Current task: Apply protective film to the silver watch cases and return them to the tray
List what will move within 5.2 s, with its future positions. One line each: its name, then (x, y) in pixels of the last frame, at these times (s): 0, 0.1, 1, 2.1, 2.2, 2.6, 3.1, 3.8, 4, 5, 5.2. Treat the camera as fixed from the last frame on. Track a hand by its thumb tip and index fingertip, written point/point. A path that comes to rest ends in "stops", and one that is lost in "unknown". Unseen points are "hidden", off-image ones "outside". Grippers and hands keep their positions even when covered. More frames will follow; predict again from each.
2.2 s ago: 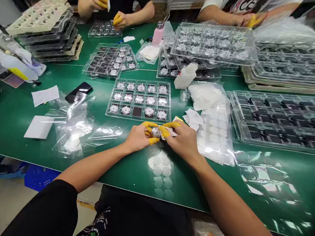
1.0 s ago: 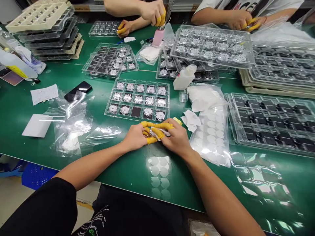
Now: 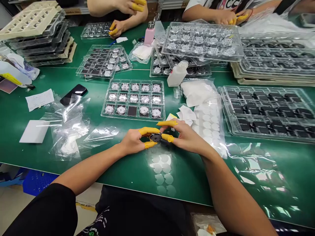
silver watch case: (156, 138) (155, 140) (155, 135) (151, 132) (152, 133) (151, 133) (152, 133) (152, 133) (152, 132) (160, 113) (134, 112)
left hand: (155, 143)/(158, 132) (155, 144)/(158, 136) (159, 146)/(157, 130) (155, 142)/(154, 128) (155, 142)/(154, 128) (155, 142)/(155, 128) (155, 142)/(155, 128) (155, 142)/(154, 128) (154, 143)/(154, 128) (158, 142)/(153, 124) (157, 143)/(155, 132)
right hand: (161, 135)/(157, 126) (162, 135)/(156, 129) (165, 127)/(166, 131) (156, 131)/(155, 132) (156, 130)/(156, 132) (156, 132)/(155, 133) (155, 131)/(155, 133) (162, 120)/(160, 128) (149, 137)/(153, 134) (158, 112)/(163, 112) (135, 111)/(138, 113)

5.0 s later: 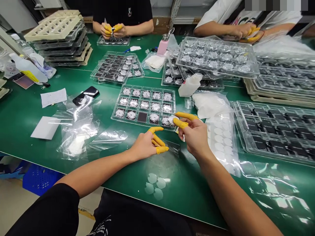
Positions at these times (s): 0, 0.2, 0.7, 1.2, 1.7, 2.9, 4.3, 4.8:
silver watch case: (173, 120) (144, 117) stops
silver watch case: (131, 115) (131, 115) (130, 114) (165, 136) (164, 139) (163, 139) (166, 141) (166, 141)
small white wiping cloth: (179, 131) (179, 131) (179, 131) (183, 130) (186, 129) (175, 145) (195, 132) (195, 132)
left hand: (169, 150)/(164, 131) (167, 150)/(165, 139) (164, 150)/(162, 141) (171, 153)/(165, 135) (167, 150)/(164, 136) (166, 150)/(165, 135) (168, 149)/(167, 135) (168, 150)/(168, 135)
right hand: (172, 119)/(176, 119) (146, 116)/(149, 118) (131, 116)/(134, 114) (161, 136)/(165, 124) (176, 134)/(179, 130) (167, 142)/(164, 140) (176, 140)/(174, 130) (177, 141)/(175, 142)

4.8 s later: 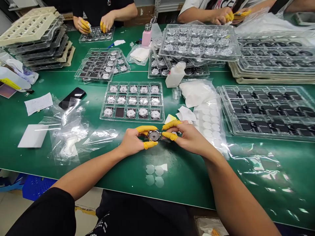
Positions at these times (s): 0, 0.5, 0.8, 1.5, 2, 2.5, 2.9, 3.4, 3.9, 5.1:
silver watch case: (154, 136) (151, 132) (152, 134) (151, 134) (151, 134) (152, 134) (152, 133) (152, 134) (140, 108) (120, 112)
silver watch case: (108, 112) (108, 112) (108, 112) (108, 112) (108, 112) (108, 112) (108, 112) (108, 112) (108, 112) (153, 134)
right hand: (165, 134)/(164, 136) (166, 129)/(168, 129) (152, 133)/(155, 133) (150, 132)/(154, 132) (151, 131)/(154, 132) (173, 117)/(172, 117) (159, 123)/(159, 132) (158, 124)/(158, 136) (141, 108)/(141, 106) (151, 135)/(158, 124)

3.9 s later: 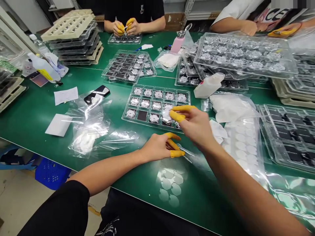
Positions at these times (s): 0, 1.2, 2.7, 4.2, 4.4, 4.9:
silver watch case: (167, 114) (145, 115) stops
silver watch case: (130, 113) (180, 144) (175, 143) (173, 141) (173, 142) (176, 142)
small white wiping cloth: hidden hidden (201, 143) (204, 146) (201, 147) (209, 151)
left hand: (185, 157)/(180, 141) (184, 157)/(180, 138) (179, 153)/(177, 138) (178, 152)/(177, 137) (177, 155)/(178, 139) (180, 154)/(177, 138)
right hand: (170, 114)/(170, 111) (181, 145)/(186, 133) (186, 139)/(184, 143) (181, 144)/(179, 141) (180, 147)/(175, 146) (186, 146)/(184, 145)

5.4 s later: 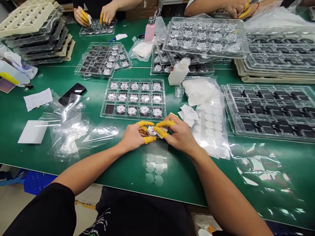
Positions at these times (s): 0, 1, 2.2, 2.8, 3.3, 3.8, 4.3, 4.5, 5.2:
silver watch case: (152, 131) (153, 131) (158, 143) (158, 141) (153, 132) stops
small white wiping cloth: (162, 132) (169, 124) stops
left hand: (155, 141)/(153, 126) (156, 140)/(154, 125) (156, 147)/(161, 139) (158, 150)/(162, 136) (157, 143)/(155, 127) stops
right hand: (156, 130)/(154, 130) (167, 128)/(165, 119) (166, 135)/(166, 137) (166, 122)/(168, 127) (156, 131)/(155, 131) (156, 130)/(156, 131) (156, 127)/(157, 129) (183, 111)/(173, 117) (151, 128)/(157, 135)

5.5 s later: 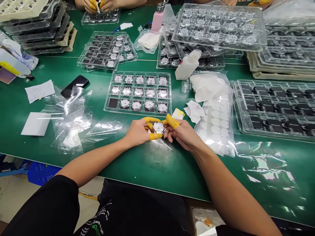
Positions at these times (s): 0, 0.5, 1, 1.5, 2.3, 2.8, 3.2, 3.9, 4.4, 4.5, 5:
silver watch case: (158, 128) (120, 100) (112, 103) stops
silver watch case: (162, 94) (162, 94) (162, 95) (169, 100) (157, 127) (154, 127) (155, 127) (155, 125) (158, 128) stops
small white wiping cloth: (174, 119) (174, 119) (174, 119) (174, 119) (176, 118) (164, 127) (168, 130) (165, 125) (180, 120) stops
left hand: (160, 139)/(159, 122) (160, 137)/(157, 130) (162, 137)/(161, 126) (162, 137)/(160, 123) (160, 136)/(158, 122) (160, 137)/(157, 122) (159, 136)/(158, 122) (160, 136)/(159, 120) (161, 136)/(160, 122) (161, 137)/(161, 123) (160, 136)/(159, 121)
right hand: (162, 120)/(162, 128) (123, 98)/(121, 97) (162, 94)/(167, 93) (164, 103)/(173, 92) (176, 121)/(176, 118) (162, 126)/(159, 125) (159, 128)/(157, 128) (160, 125)/(159, 125) (176, 120)/(173, 115) (172, 126)/(168, 120) (171, 130)/(168, 129)

